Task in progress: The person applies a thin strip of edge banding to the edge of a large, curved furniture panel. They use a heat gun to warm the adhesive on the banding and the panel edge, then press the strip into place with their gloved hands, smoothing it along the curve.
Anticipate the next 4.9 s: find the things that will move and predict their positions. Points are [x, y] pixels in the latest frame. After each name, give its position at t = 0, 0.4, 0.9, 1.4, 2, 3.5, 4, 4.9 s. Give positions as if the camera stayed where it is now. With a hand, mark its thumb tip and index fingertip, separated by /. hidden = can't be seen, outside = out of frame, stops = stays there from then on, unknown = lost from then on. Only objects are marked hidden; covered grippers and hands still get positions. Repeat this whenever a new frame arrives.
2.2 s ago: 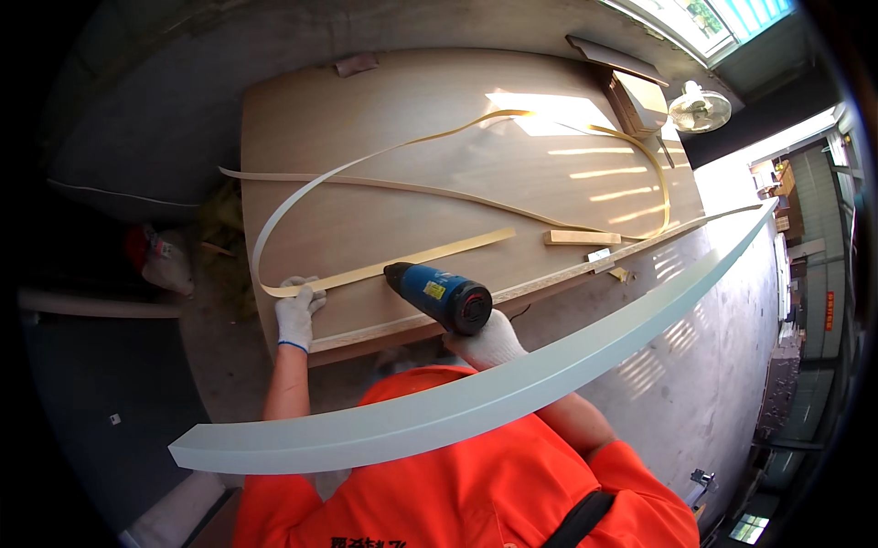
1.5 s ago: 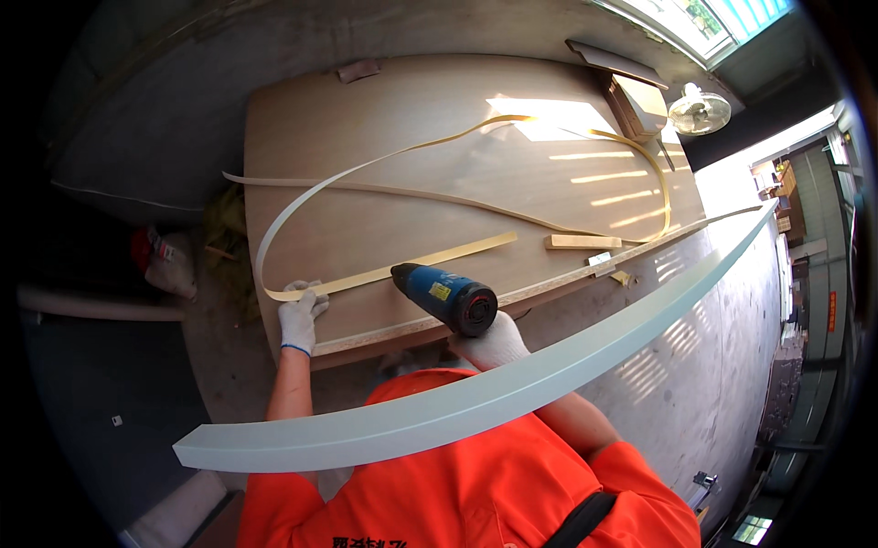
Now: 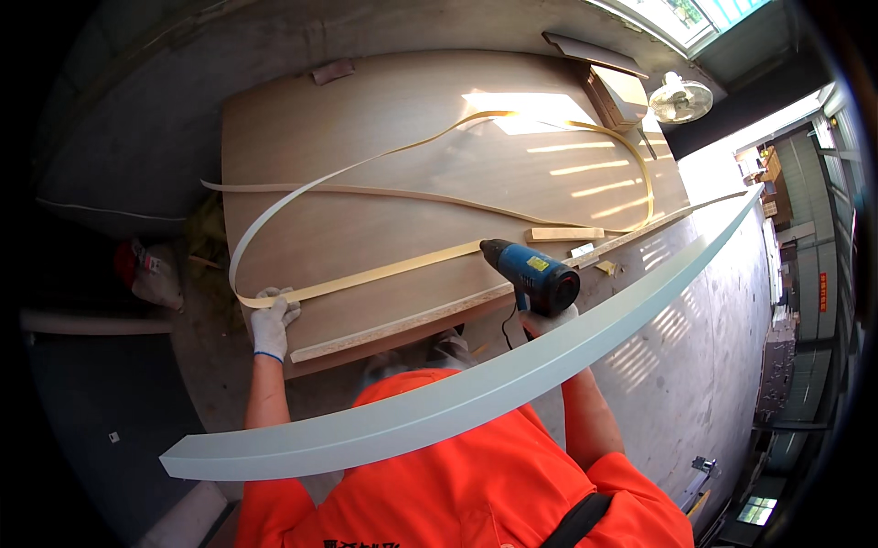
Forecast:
blue heat gun: [531, 273] [523, 274] [485, 284] [445, 293] [385, 305] [536, 268] [536, 269] [486, 281]
right hand: [525, 317]/[529, 303] [520, 318]/[524, 306] [489, 337]/[502, 291] [455, 333]/[454, 318] [412, 341]/[406, 325] [530, 314]/[535, 295] [532, 311]/[536, 294] [491, 327]/[492, 308]

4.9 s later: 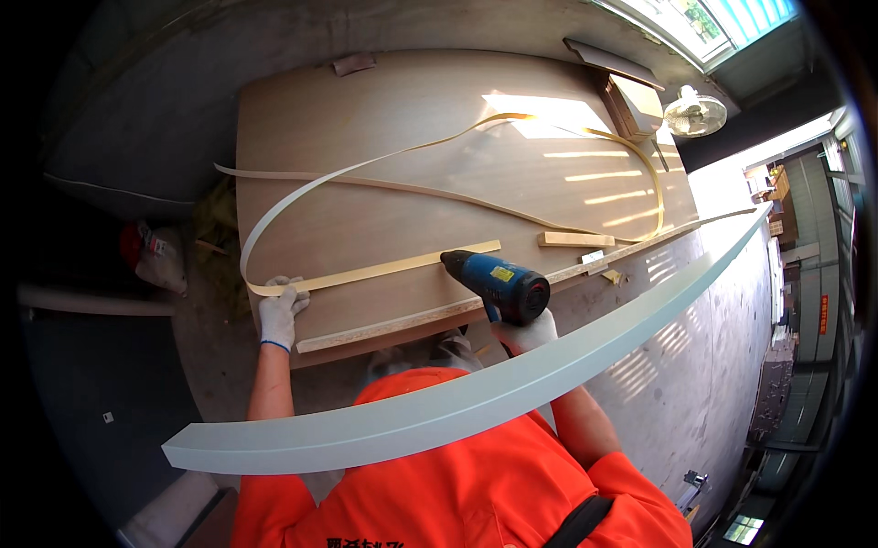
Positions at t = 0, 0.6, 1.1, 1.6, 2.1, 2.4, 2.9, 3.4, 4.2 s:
blue heat gun: [497, 282] [419, 293] [387, 297] [449, 289] [526, 276] [540, 272] [535, 273] [457, 290] [437, 288]
right hand: [499, 329]/[501, 310] [438, 333]/[435, 315] [405, 337]/[405, 318] [460, 329]/[458, 311] [523, 320]/[527, 304] [537, 314]/[542, 300] [530, 317]/[541, 286] [466, 334]/[468, 292] [449, 332]/[453, 308]

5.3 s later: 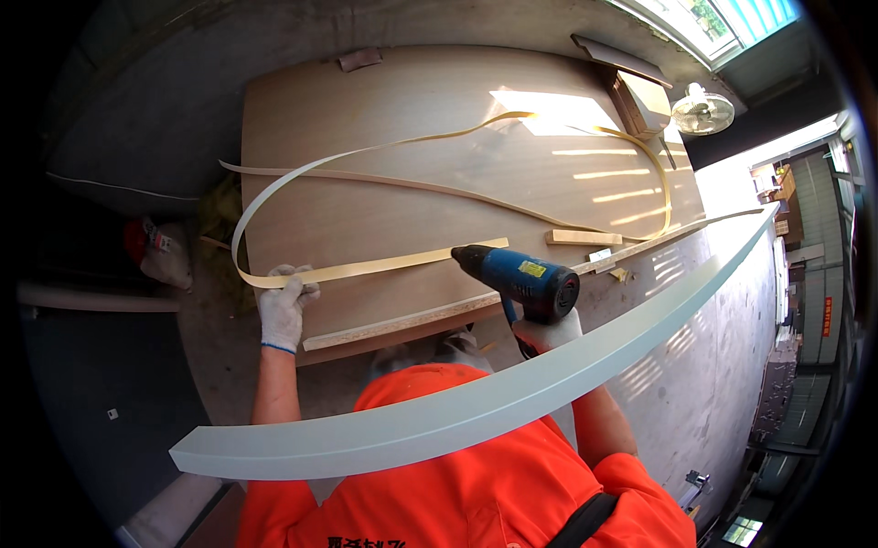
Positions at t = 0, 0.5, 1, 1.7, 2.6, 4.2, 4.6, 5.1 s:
blue heat gun: [519, 277] [446, 280] [473, 275] [461, 274] [522, 272] [485, 264] [500, 264] [503, 267]
right hand: [519, 327]/[528, 286] [459, 337]/[460, 302] [478, 327]/[484, 301] [468, 324]/[472, 300] [525, 311]/[527, 267] [489, 314]/[492, 293] [504, 314]/[507, 297] [503, 314]/[506, 296]

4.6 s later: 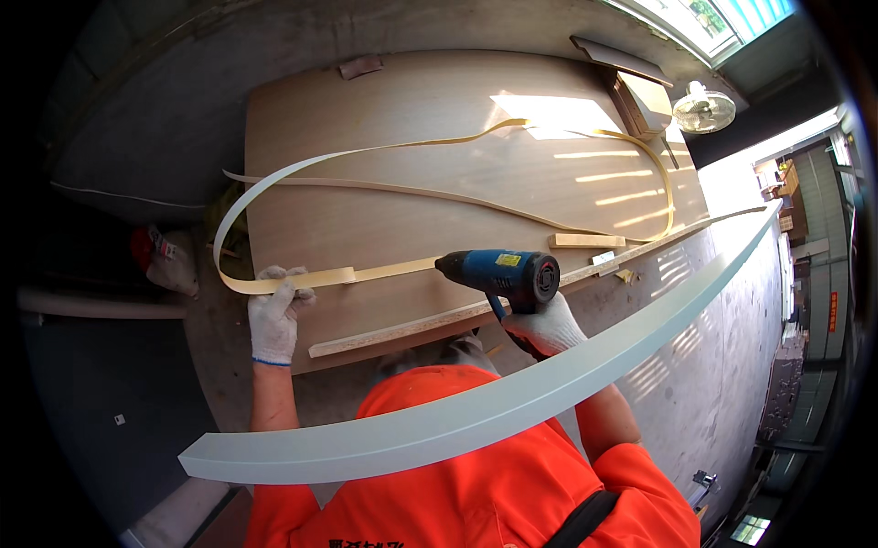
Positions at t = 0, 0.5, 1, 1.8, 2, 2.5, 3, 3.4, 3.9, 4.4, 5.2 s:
blue heat gun: [502, 273] [504, 275] [458, 275] [469, 276] [499, 277] [439, 276] [474, 275] [533, 257] [585, 189] [591, 195] [591, 195]
long edge banding strip: [512, 122] [513, 123] [516, 120] [512, 111] [511, 111] [509, 111] [511, 110] [510, 104] [479, 79] [440, 96] [533, 68]
left hand: [289, 283]/[280, 271] [287, 281]/[279, 270] [285, 277]/[279, 266] [275, 275]/[270, 266] [275, 276]/[269, 268] [271, 277]/[266, 267] [272, 276]/[268, 267] [275, 274]/[269, 263] [289, 268]/[278, 262] [328, 248]/[311, 230] [334, 343]/[327, 332]
right hand: [507, 322]/[510, 305] [506, 322]/[509, 304] [472, 327]/[473, 307] [475, 327]/[476, 303] [505, 323]/[505, 301] [453, 328]/[453, 303] [478, 318]/[479, 298] [545, 302]/[546, 305] [584, 214]/[596, 215] [303, 195]/[304, 209] [580, 237]/[569, 233]

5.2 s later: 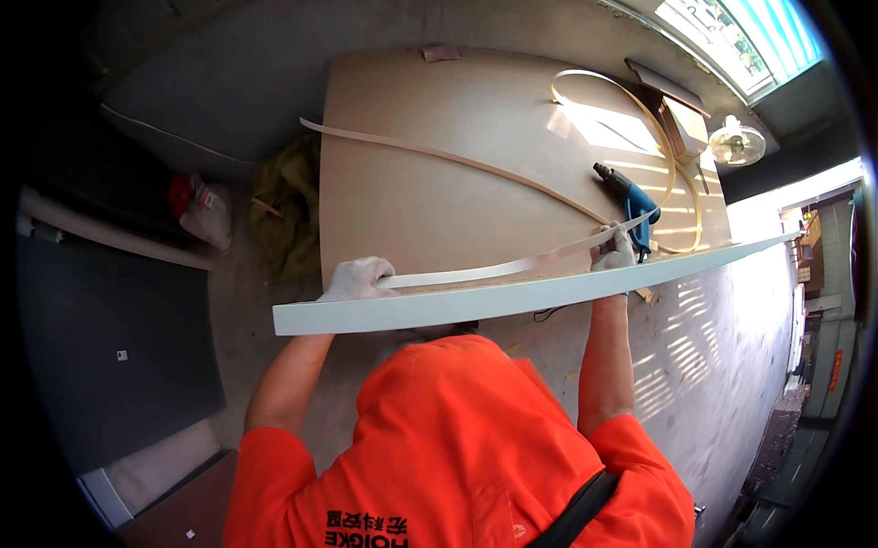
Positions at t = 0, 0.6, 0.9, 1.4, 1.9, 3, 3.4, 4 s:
long edge banding strip: [604, 77] [610, 101] stops
left hand: [394, 289]/[388, 278] [393, 293]/[389, 291] [389, 293]/[386, 291] [375, 295]/[371, 290] stops
right hand: [623, 227]/[614, 223] [604, 258]/[600, 252] [603, 266]/[601, 259] [602, 267]/[601, 262] [602, 266]/[602, 262] [608, 265]/[606, 260] stops

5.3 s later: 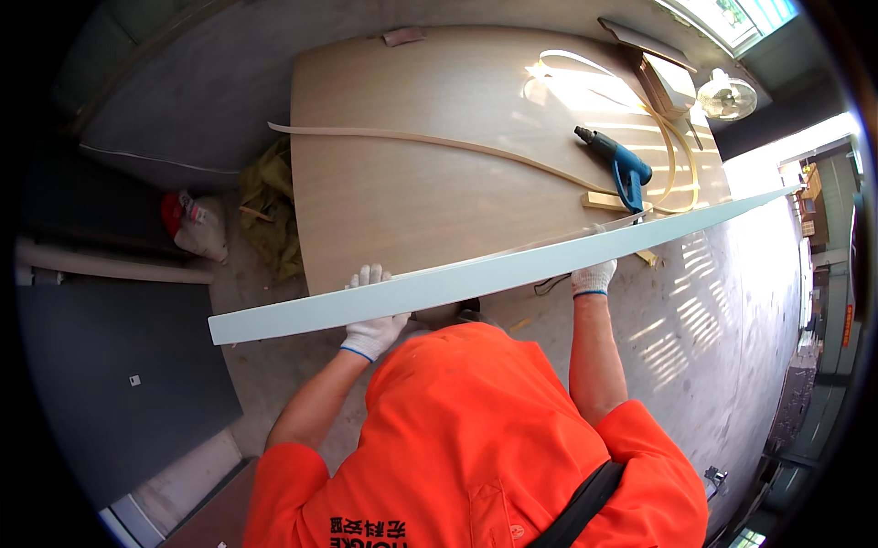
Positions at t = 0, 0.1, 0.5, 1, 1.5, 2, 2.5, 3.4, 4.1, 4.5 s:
left hand: [403, 306]/[386, 280] [413, 305]/[396, 276] [458, 300]/[447, 260] [491, 276]/[487, 245] [396, 304]/[366, 264] [521, 274]/[490, 228] [369, 267]/[332, 247] [397, 256]/[369, 236] [378, 257]/[352, 240] [367, 264]/[344, 243]
right hand: [597, 231]/[594, 224] [596, 234]/[594, 228] [591, 234]/[587, 233] [572, 235]/[573, 237] [575, 238]/[573, 239] [571, 237]/[568, 239] [565, 236]/[563, 238] [567, 242]/[565, 246] [464, 231]/[474, 233] [439, 240]/[449, 224]

